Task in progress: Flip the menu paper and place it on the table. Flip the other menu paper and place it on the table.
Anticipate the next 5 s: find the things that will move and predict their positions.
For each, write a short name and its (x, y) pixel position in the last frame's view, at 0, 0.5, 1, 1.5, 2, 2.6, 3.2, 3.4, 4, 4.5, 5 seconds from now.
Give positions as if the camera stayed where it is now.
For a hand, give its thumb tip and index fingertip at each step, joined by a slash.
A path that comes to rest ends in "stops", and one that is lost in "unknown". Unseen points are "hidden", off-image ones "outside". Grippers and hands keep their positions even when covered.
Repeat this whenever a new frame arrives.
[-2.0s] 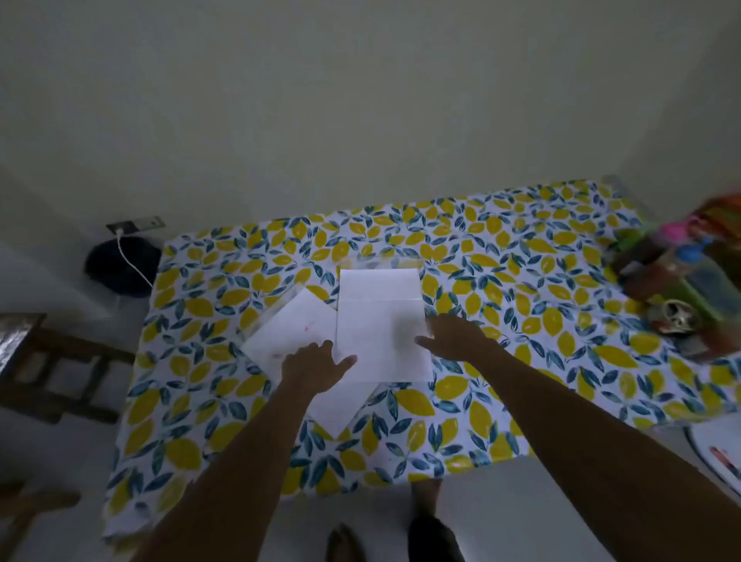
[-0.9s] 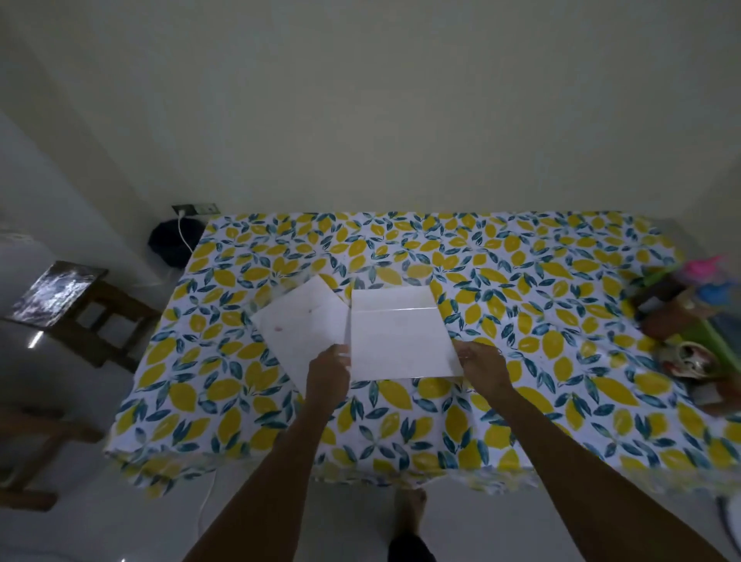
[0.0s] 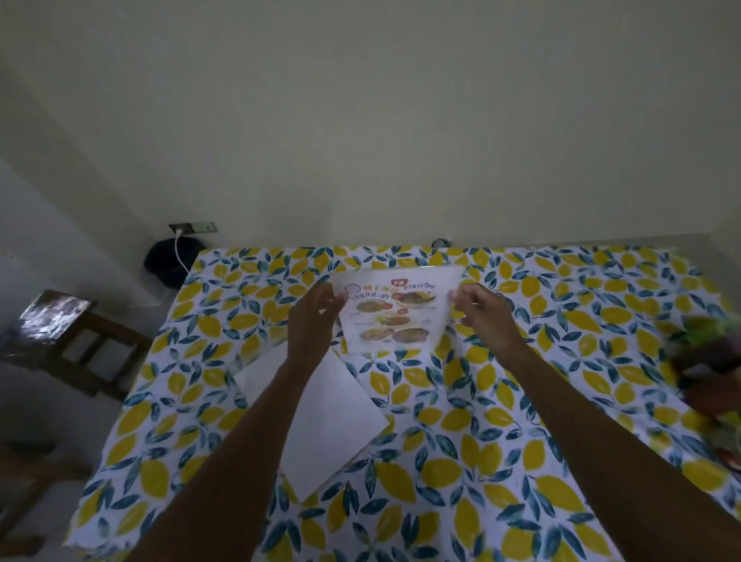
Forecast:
Thai food menu in clear stand: (395, 309) (393, 291) stops
Chinese food menu in clear stand: (315, 415) (315, 415) (315, 415) (315, 415) (315, 415) (303, 404) (279, 426) (265, 438) (243, 371) (273, 320) (273, 305)
left hand: (344, 293)/(334, 304) (351, 297)/(346, 292) (353, 304)/(343, 303) (297, 369)/(280, 361) (255, 464)/(236, 454) (272, 435)/(261, 441) (209, 452)/(211, 446) (190, 467)/(196, 450) (182, 384)/(184, 384) (228, 351)/(221, 351) (238, 343)/(234, 342)
right hand: (454, 291)/(452, 296) (441, 302)/(441, 306) (438, 307)/(441, 313) (405, 348)/(416, 343) (343, 409)/(354, 399) (353, 401)/(362, 398) (341, 441)/(335, 422) (334, 456)/(327, 437) (306, 367)/(310, 373) (323, 354)/(330, 363) (326, 341)/(328, 351)

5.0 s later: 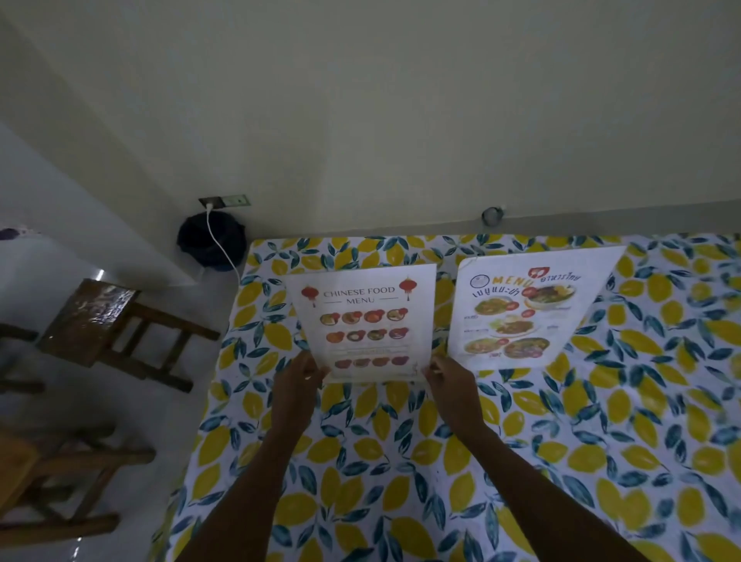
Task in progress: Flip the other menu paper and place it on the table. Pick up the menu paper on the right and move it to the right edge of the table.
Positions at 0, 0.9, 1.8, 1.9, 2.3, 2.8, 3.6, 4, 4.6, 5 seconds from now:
Thai food menu in clear stand: (523, 312) (523, 312) (523, 312) (523, 312) (523, 312) (519, 315) (705, 334) outside outside outside
left hand: (326, 369)/(323, 369) (326, 366)/(322, 367) (356, 389)/(327, 362) (365, 398)/(336, 372) (447, 402)/(417, 372) (478, 340)/(443, 320) (610, 339)/(596, 324) outside outside outside
right hand: (427, 365)/(432, 378) (429, 364)/(430, 362) (434, 381)/(435, 367) (446, 392)/(452, 375) (545, 402)/(552, 376) (578, 338)/(582, 324) outside outside outside outside

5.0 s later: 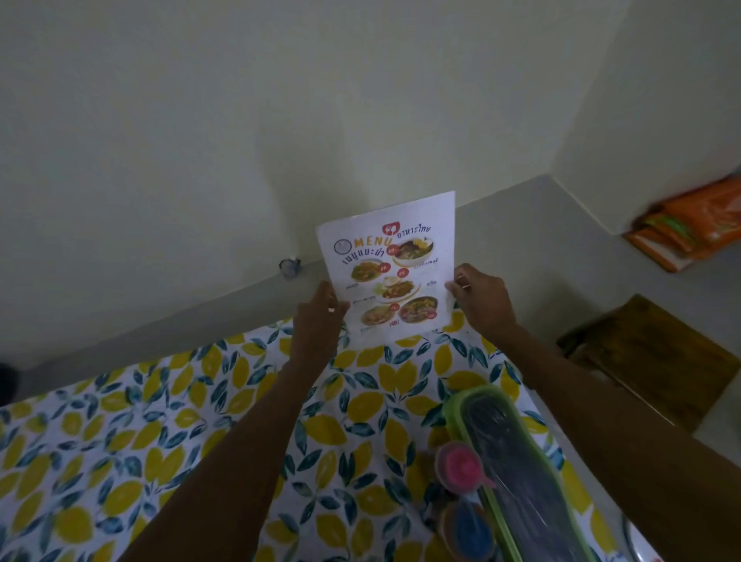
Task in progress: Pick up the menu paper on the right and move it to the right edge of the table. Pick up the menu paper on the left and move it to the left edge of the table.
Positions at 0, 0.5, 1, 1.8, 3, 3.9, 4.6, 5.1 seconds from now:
Thai food menu in clear stand: (393, 273) (391, 271) (391, 275) (344, 358) hidden hidden hidden hidden
left hand: (347, 301)/(336, 296) (348, 304)/(337, 302) (354, 308)/(338, 294) (171, 523)/(146, 470) outside outside outside outside
right hand: (450, 283)/(460, 287) (449, 278)/(454, 281) (450, 287)/(459, 278) (286, 462)/(306, 410) outside outside outside outside

